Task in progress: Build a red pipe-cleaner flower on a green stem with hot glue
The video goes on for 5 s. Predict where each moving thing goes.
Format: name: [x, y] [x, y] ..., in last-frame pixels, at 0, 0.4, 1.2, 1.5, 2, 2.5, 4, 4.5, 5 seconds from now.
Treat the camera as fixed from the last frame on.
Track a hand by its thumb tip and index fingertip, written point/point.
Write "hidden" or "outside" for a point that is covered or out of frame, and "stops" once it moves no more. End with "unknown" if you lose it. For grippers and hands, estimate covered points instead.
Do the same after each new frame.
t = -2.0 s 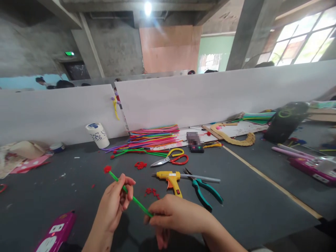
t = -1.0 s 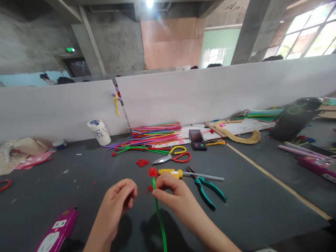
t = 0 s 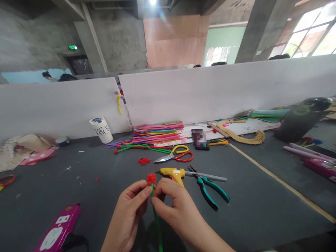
red pipe-cleaner flower on green stem: [153, 196] [154, 203] [152, 206] [154, 204] [159, 197] [158, 195] [139, 192] [138, 198] [152, 204]
left hand: [153, 187]/[152, 187] [156, 195]/[152, 198] [156, 201]/[152, 202] [157, 199]/[156, 201] [150, 204]/[158, 203] [147, 206]/[154, 197] [133, 183]/[136, 183] [136, 185]/[139, 190] [146, 205]/[155, 206]
right hand: [155, 198]/[160, 206] [163, 193]/[159, 198] [161, 199]/[156, 203] [166, 201]/[159, 199] [173, 198]/[167, 201] [169, 197]/[165, 201] [182, 163]/[180, 157] [173, 174]/[166, 165] [163, 201]/[157, 196]

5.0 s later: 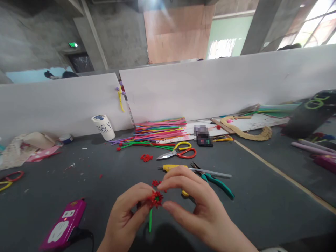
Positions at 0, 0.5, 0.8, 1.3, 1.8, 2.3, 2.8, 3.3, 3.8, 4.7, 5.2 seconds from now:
red pipe-cleaner flower on green stem: [156, 200] [152, 202] [165, 208] [125, 229] outside outside [107, 220] [126, 211] [134, 208] [137, 207] [135, 198]
yellow hot glue gun: [174, 168] [174, 168] [174, 168] [174, 168] [174, 168] [174, 168] [174, 168] [174, 168] [176, 176] [176, 170] [176, 170]
left hand: [150, 201]/[158, 203] [152, 191]/[151, 194] [165, 199]/[163, 199] [130, 211]/[128, 212] outside/[150, 242] [147, 241]/[154, 232] [118, 198]/[123, 188] [132, 190]/[133, 195] [138, 202]/[140, 203] [138, 206]/[136, 213] [137, 196]/[136, 202]
right hand: [167, 198]/[161, 193] [180, 168]/[167, 162] [172, 175]/[159, 167] [187, 167]/[185, 167] [158, 219]/[156, 226] [166, 213]/[164, 222] [165, 235]/outside [179, 200]/[174, 192] [177, 177]/[179, 172] [168, 184]/[168, 178] [159, 186]/[159, 182]

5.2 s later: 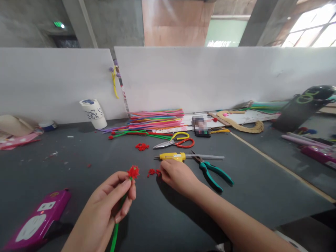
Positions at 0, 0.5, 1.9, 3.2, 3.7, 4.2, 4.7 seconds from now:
red pipe-cleaner flower on green stem: [131, 182] [141, 188] [162, 201] [158, 195] [156, 194] [159, 195] [159, 196]
small red pipe-cleaner petal piece: [160, 173] [154, 190] hidden hidden hidden hidden hidden
left hand: [134, 179]/[132, 187] [155, 191]/[152, 189] [164, 201]/[163, 220] [161, 197]/[159, 202] [157, 197]/[155, 201] [157, 200]/[155, 205] [159, 199]/[158, 204]
right hand: [156, 173]/[157, 170] [159, 191]/[157, 186] [173, 194]/[172, 207] [166, 186]/[167, 193] [166, 185]/[164, 185] [167, 187]/[168, 195] [169, 183]/[167, 185]

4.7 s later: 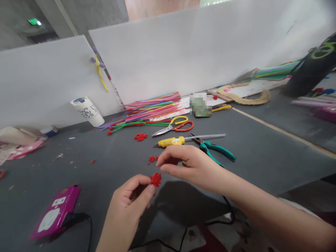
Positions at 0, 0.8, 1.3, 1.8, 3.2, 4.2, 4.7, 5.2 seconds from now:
red pipe-cleaner flower on green stem: [155, 181] [150, 183] [151, 186] [153, 188] [138, 178] [139, 189] [137, 188] [144, 192]
left hand: [154, 183]/[155, 188] [142, 188]/[148, 191] [142, 191]/[150, 193] [143, 192]/[151, 191] [141, 180]/[140, 178] [136, 179]/[134, 182] [133, 173]/[132, 179] [146, 188]/[144, 196]
right hand: [162, 167]/[160, 170] [164, 180]/[162, 185] [166, 185]/[165, 191] [164, 183]/[164, 191] [168, 165]/[163, 169] [143, 203]/[143, 206] [147, 216]/[145, 212] [152, 176]/[154, 174]

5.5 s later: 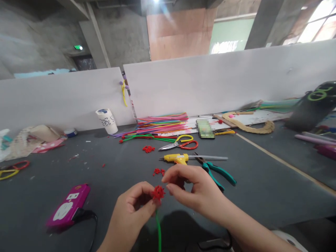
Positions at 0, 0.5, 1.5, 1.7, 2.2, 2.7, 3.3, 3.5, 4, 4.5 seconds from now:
red pipe-cleaner flower on green stem: [158, 203] [161, 205] [146, 193] [145, 192] [151, 201] [152, 200] [135, 195] [137, 197] [147, 199] [144, 196]
yellow hot glue gun: [178, 159] [178, 159] [178, 159] [178, 159] [178, 159] [179, 160] [182, 152] [185, 168] [173, 184] [174, 183]
small red pipe-cleaner petal piece: hidden [169, 182] [159, 191] [157, 191] [160, 196] [159, 195] [142, 186] [143, 187] [148, 192] [154, 199]
left hand: [160, 198]/[158, 203] [166, 197]/[162, 203] [158, 190]/[155, 196] [158, 191]/[154, 197] [155, 196]/[155, 210] [154, 195]/[153, 210] [135, 190]/[140, 196] [138, 190]/[142, 199] [157, 199]/[153, 213] [158, 198]/[153, 205]
right hand: [170, 189]/[164, 189] [172, 180]/[173, 185] [163, 192]/[163, 194] [171, 184]/[172, 188] [164, 193]/[163, 192] [179, 165]/[184, 165] [179, 168]/[177, 170] [181, 188]/[179, 188] [161, 196]/[166, 196] [157, 198]/[160, 200]

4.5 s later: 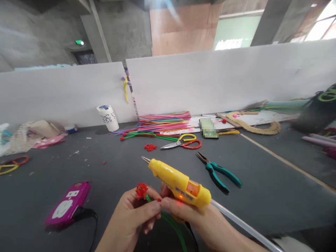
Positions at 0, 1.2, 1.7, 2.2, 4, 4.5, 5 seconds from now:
red pipe-cleaner flower on green stem: [148, 198] [145, 190] [147, 177] [147, 163] hidden hidden [128, 166]
yellow hot glue gun: [181, 185] [183, 185] [193, 157] [186, 161] [185, 155] stops
scissors with red and yellow handles: [181, 143] [181, 143] [181, 143] [181, 143] [162, 188] [171, 175] [182, 161]
small red pipe-cleaner petal piece: [159, 201] [158, 192] [154, 173] [157, 161] hidden hidden [144, 162]
left hand: [164, 201]/[158, 207] [157, 189]/[153, 194] [156, 171]/[152, 176] [157, 156]/[154, 162] unknown
right hand: [162, 201]/[165, 203] [164, 192]/[168, 190] [186, 163]/[186, 161] [187, 154]/[187, 149] [159, 205]/[171, 199] unknown

